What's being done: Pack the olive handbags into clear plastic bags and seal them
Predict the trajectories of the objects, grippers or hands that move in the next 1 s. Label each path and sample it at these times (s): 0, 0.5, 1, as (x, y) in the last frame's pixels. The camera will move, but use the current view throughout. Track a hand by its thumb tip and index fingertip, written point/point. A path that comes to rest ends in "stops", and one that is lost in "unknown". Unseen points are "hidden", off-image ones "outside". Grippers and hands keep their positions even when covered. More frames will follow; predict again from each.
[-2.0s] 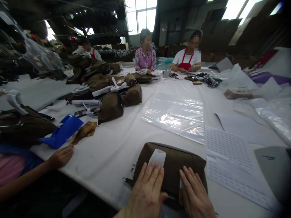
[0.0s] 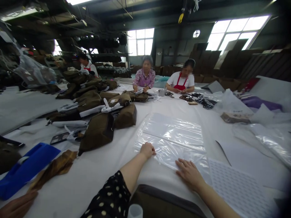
left hand: (157, 152)/(154, 151) (159, 139)/(156, 138) (152, 152)/(150, 151)
right hand: (177, 170)/(176, 162) (194, 161)/(194, 163) (189, 174)/(187, 171)

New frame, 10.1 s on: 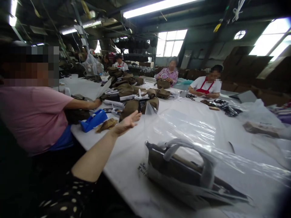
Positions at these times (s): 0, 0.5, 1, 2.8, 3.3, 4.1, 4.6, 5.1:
olive handbag: (189, 179) (186, 169) (186, 141) (182, 156) stops
clear plastic bag: (193, 163) (187, 153) (186, 141) (178, 162) stops
sheet of label stickers: hidden (240, 180) (240, 180) (266, 193) (263, 191) (257, 189) (256, 190) (254, 185)
small white sticker: hidden hidden hidden hidden (227, 182) (234, 189) (237, 193) (252, 192)
left hand: (134, 123)/(140, 110) (149, 114)/(151, 119) (148, 126)/(147, 131) (224, 183)/(219, 180) (232, 189)/(224, 181) (235, 188)/(231, 188) (235, 192)/(237, 190) (257, 206)/(254, 190)

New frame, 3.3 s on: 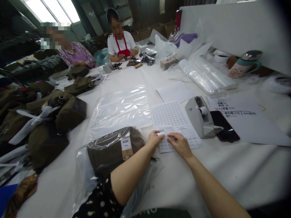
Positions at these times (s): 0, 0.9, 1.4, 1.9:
sheet of label stickers: (173, 125) (170, 127) (170, 128) (165, 128)
small white sticker: (161, 133) (165, 135) (165, 139) (162, 140)
left hand: (164, 136)/(160, 133) (165, 135)/(164, 135) (164, 139)/(165, 135) (160, 159)/(157, 143)
right hand: (169, 138)/(168, 137) (167, 141)/(166, 143) (165, 142)/(166, 143) (168, 140)/(169, 138)

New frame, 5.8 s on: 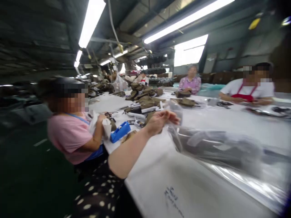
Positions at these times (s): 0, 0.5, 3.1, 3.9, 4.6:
olive handbag: (223, 150) (210, 173) (212, 178) (210, 178) (208, 178)
clear plastic bag: (223, 148) (213, 206) (209, 207) (210, 208) (211, 209)
left hand: (172, 114)/(176, 120) (167, 206)/(170, 205) (207, 196)/(204, 181) unknown

